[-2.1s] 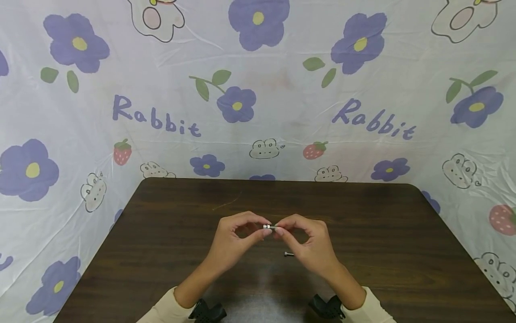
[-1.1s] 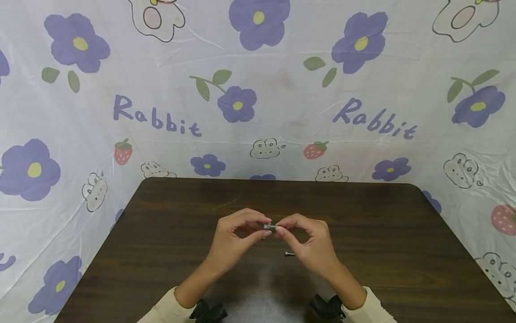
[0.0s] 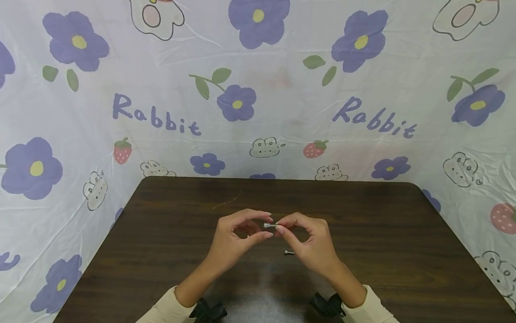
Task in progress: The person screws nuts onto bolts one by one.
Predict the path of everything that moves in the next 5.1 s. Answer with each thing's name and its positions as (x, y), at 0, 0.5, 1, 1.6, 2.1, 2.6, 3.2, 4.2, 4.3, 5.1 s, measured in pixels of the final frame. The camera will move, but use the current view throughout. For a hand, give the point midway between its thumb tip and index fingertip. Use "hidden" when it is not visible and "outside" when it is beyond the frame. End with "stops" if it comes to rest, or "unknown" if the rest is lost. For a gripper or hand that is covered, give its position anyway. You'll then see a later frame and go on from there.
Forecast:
silver bolt with nut: (270, 225) (270, 226) (271, 225) (270, 233) (266, 251) (266, 266) (266, 275) stops
left hand: (272, 219) (271, 220) (270, 219) (270, 227) (267, 242) (267, 256) (268, 264) (269, 258) (271, 254) (287, 243)
right hand: (279, 223) (278, 223) (279, 222) (277, 229) (274, 245) (274, 260) (275, 267) (277, 264) (279, 261) (304, 244)

